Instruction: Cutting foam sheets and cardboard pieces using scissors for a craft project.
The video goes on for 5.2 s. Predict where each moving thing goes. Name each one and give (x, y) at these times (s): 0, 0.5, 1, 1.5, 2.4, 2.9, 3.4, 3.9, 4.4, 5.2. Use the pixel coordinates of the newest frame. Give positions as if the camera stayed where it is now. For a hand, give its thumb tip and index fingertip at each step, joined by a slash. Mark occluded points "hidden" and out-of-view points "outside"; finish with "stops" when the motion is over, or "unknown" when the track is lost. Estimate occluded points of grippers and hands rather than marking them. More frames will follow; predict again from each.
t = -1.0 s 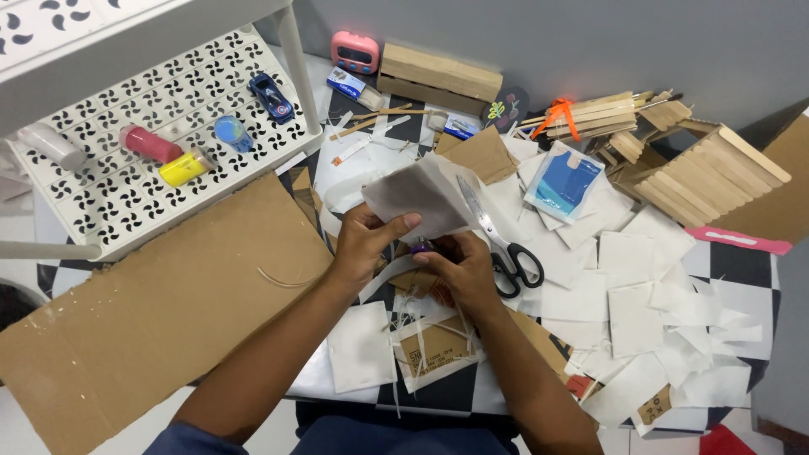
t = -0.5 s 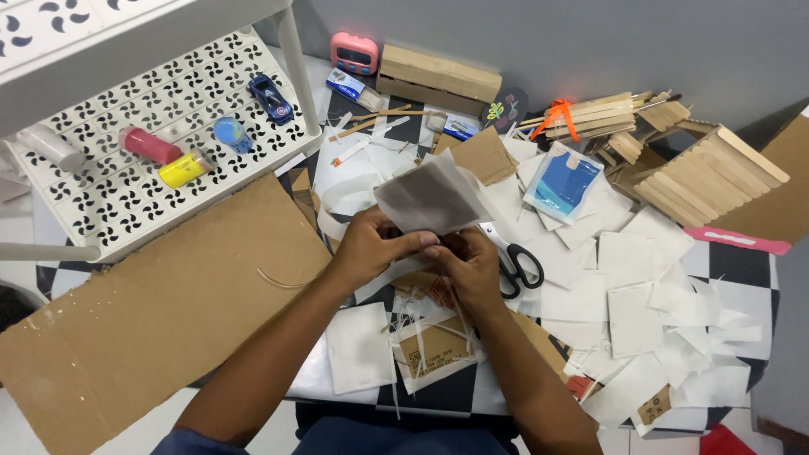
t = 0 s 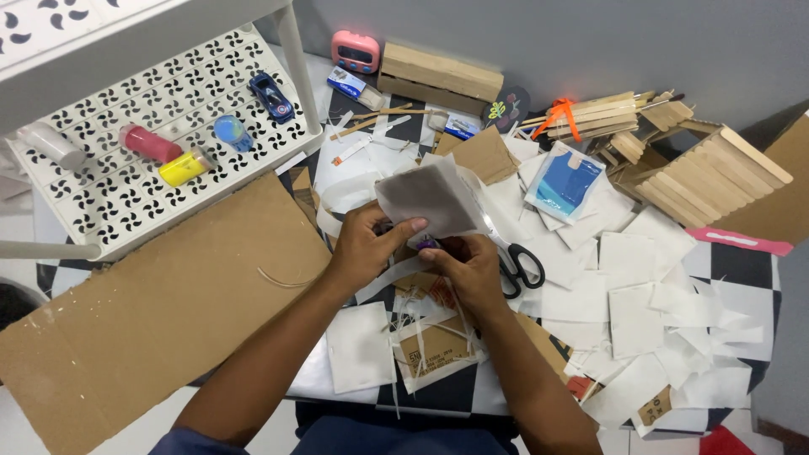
white foam-covered cardboard piece: (427, 201) (426, 198) (439, 206) (443, 207) (438, 201) (439, 203) (436, 209) (440, 199) (427, 178) (420, 183)
small purple stapler: (427, 244) (431, 241) (456, 233) (453, 236) (446, 238) (446, 237) (445, 235) (429, 248) (447, 237) (452, 235)
left hand: (422, 219)/(420, 215) (414, 212)/(412, 198) (420, 214)/(419, 207) (424, 219)/(424, 210) (425, 226)/(417, 201) (423, 227)/(418, 204) (412, 214)/(404, 208) (412, 210)/(398, 213) (419, 208)/(402, 203) (420, 215)/(408, 199)
right hand: (421, 247)/(427, 234) (417, 240)/(426, 235) (453, 236)/(455, 223) (450, 240)/(457, 227) (442, 249)/(450, 230) (442, 248)/(450, 231) (444, 234)/(448, 229) (421, 256)/(432, 222) (442, 244)/(446, 221) (448, 240)/(451, 221)

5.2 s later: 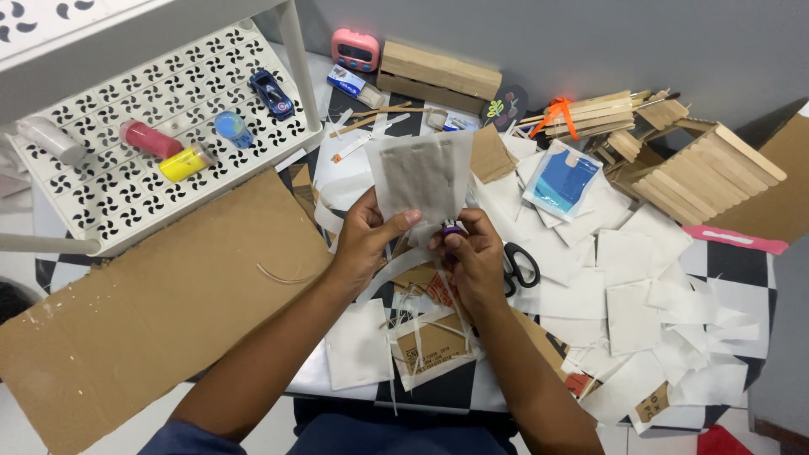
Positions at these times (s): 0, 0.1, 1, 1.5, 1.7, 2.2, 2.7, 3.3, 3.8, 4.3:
white foam-covered cardboard piece: (420, 178) (420, 178) (423, 191) (424, 192) (424, 193) (427, 196) (428, 186) (456, 199) stops
small purple stapler: (451, 231) (451, 231) (429, 243) (426, 242) (425, 242) (427, 241) (448, 234) (456, 233) stops
left hand: (420, 211)/(408, 195) (420, 210)/(410, 194) (418, 214)/(408, 195) (418, 216)/(410, 194) (418, 216)/(410, 194) (418, 216)/(411, 197) (397, 203)/(383, 204) (431, 219)/(417, 224) stops
right hand: (447, 236)/(450, 217) (449, 235)/(451, 216) (420, 253)/(433, 219) (417, 255)/(431, 218) (418, 256)/(432, 220) (419, 246)/(428, 224) (442, 238)/(450, 222) (452, 237)/(461, 225) (447, 240)/(457, 223) (452, 235)/(459, 218)

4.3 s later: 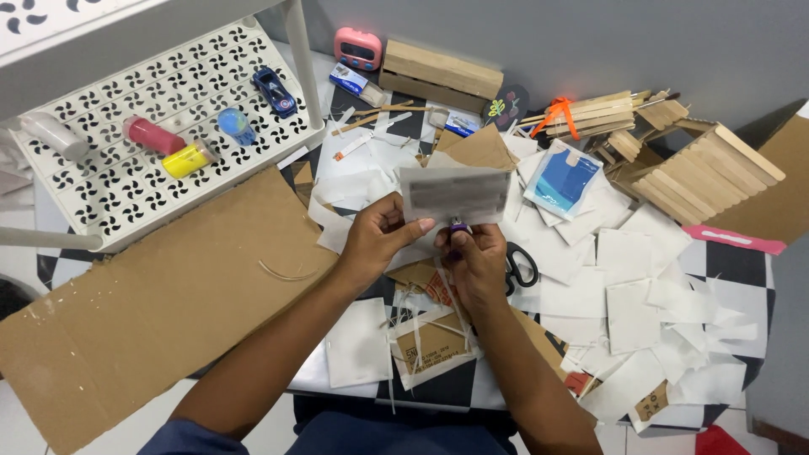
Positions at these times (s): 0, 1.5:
white foam-covered cardboard piece: (454, 196) (408, 182)
small purple stapler: (456, 231) (407, 271)
black-handled scissors: (513, 258) (490, 245)
left hand: (439, 218)/(419, 222) (407, 205)/(397, 194)
right hand: (453, 233)/(461, 217) (478, 234)/(489, 228)

